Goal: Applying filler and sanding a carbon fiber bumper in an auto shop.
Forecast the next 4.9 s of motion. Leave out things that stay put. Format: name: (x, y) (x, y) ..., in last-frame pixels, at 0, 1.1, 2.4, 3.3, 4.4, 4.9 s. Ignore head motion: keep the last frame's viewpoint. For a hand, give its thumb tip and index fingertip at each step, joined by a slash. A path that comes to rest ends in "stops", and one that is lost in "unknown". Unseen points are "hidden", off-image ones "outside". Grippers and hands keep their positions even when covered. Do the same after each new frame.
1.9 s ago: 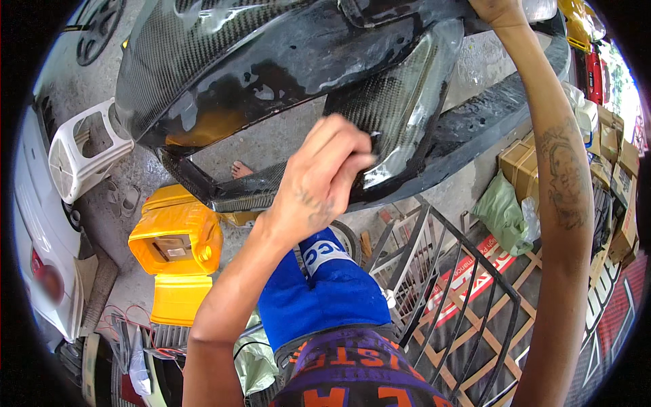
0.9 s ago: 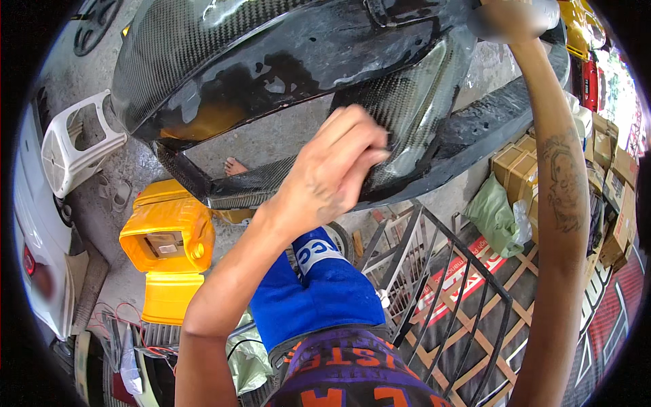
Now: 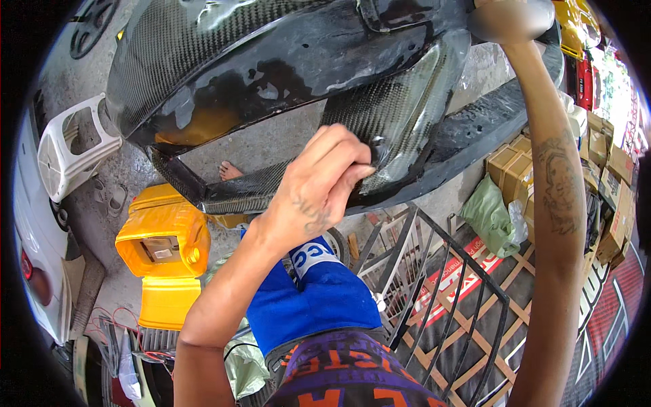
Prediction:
small dark piece of sandpaper: (372, 157) (383, 146) (194, 218) hidden outside outside
left hand: (364, 160)/(367, 151) (366, 159)/(371, 151) (179, 211)/(185, 207) (169, 227)/(167, 223) outside outside

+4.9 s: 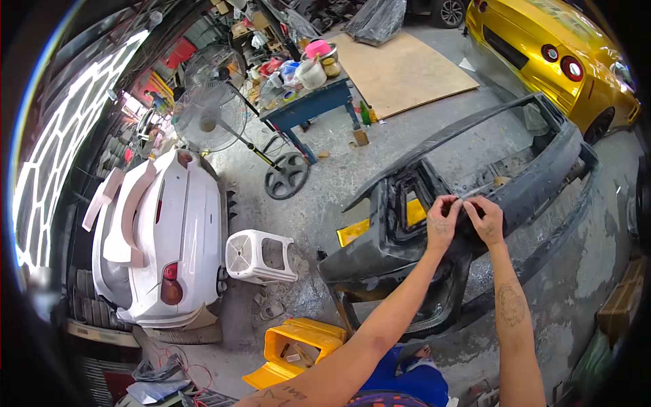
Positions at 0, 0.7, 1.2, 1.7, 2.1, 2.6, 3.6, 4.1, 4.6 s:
small dark piece of sandpaper: (458, 206) (445, 210) (460, 204) (444, 214) (448, 210) (450, 211) (449, 209) (448, 213) (452, 207)
left hand: (459, 200)/(456, 198) (437, 198)/(437, 203) (454, 207)/(452, 205) (439, 209)/(442, 208) (444, 207)/(441, 206) (442, 206)/(442, 207) (448, 215)/(441, 204) (441, 212)/(439, 212) (458, 213)/(452, 204)
right hand: (467, 203)/(468, 202) (455, 200)/(455, 199) (463, 196)/(459, 198) (457, 203)/(456, 204) (455, 203)/(454, 201) (456, 204)/(453, 199) (457, 209)/(456, 208) stops

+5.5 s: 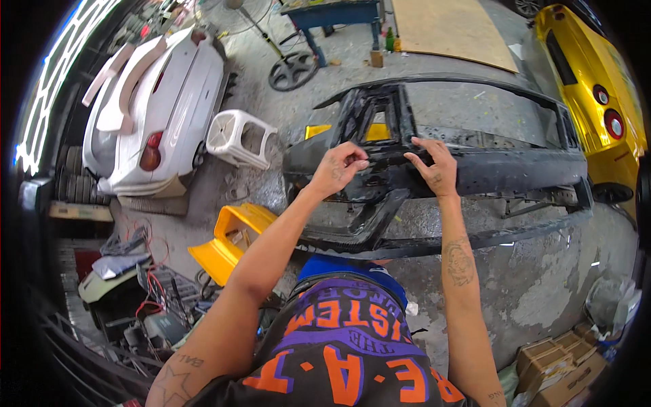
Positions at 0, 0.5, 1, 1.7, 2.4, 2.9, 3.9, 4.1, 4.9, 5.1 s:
small dark piece of sandpaper: (360, 160) (270, 220) (267, 246) (297, 244) (364, 236) (363, 244) (364, 243) (364, 243) (366, 236) (362, 242)
left hand: (365, 164)/(363, 159) (271, 222)/(269, 221) (267, 246)/(265, 248) (231, 228)/(232, 224) (360, 241)/(364, 231) stops
right hand: (408, 154)/(417, 137) (430, 153)/(445, 136) (504, 152)/(510, 145) (449, 150)/(464, 144) (415, 139)/(443, 133) (419, 138)/(440, 145) (416, 133)/(438, 140) stops

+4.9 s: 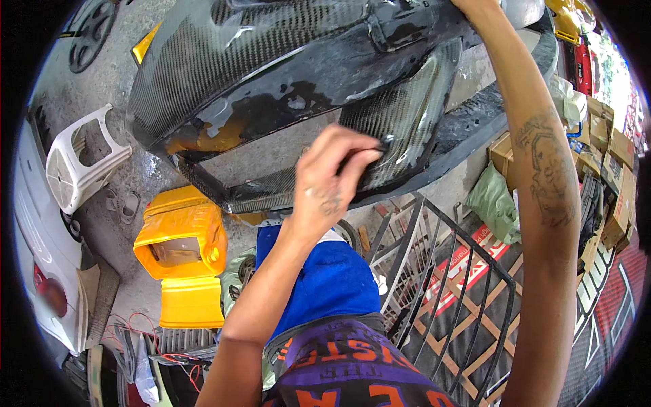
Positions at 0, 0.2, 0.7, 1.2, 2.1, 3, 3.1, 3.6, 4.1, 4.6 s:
small dark piece of sandpaper: (380, 149) (382, 163) (388, 155) (379, 149) (388, 145) (381, 150) (385, 145) (370, 136) (392, 142) (395, 136)
left hand: (374, 153)/(371, 144) (376, 158)/(380, 152) (375, 157)/(383, 152) (373, 153)/(368, 140) (378, 153)/(377, 150) (382, 145)/(378, 142) (383, 146)/(379, 143) (367, 141)/(363, 138) (384, 152)/(384, 147) (384, 145)/(385, 140)

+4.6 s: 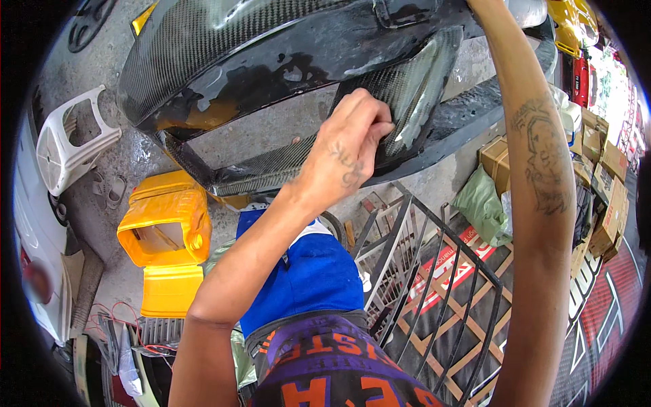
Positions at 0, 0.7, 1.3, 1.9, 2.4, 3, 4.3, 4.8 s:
small dark piece of sandpaper: (391, 121) (389, 131) (381, 117) (390, 134) (395, 129) (394, 117) (379, 137) (381, 137)
left hand: (378, 130)/(380, 124) (373, 142)/(381, 135) (372, 129)/(374, 126) (374, 141)/(381, 136) (376, 132)/(382, 127) (381, 120)/(382, 115) (376, 142)/(382, 137) (373, 142)/(380, 137)

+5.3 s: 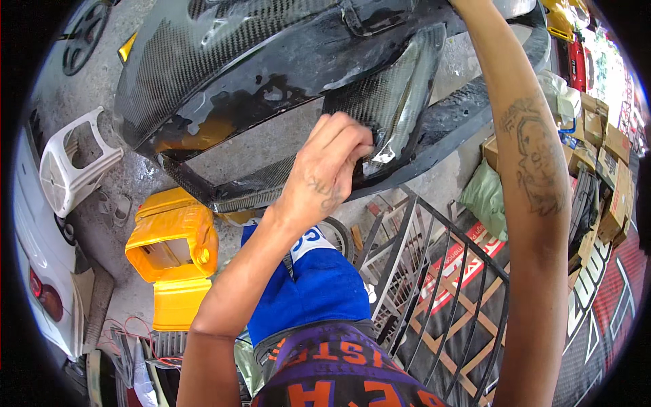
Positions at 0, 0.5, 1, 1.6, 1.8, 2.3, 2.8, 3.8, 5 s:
small dark piece of sandpaper: (371, 141) (371, 131) (376, 131) (374, 140) (381, 137) (363, 126) (161, 261) (140, 242) (358, 142)
left hand: (359, 142)/(366, 137) (356, 140)/(364, 134) (360, 141)/(367, 134) (361, 144)/(360, 137) (370, 146)/(372, 139) (344, 139)/(342, 135) (161, 257)/(160, 257) (141, 246)/(137, 242) (354, 159)/(358, 140)

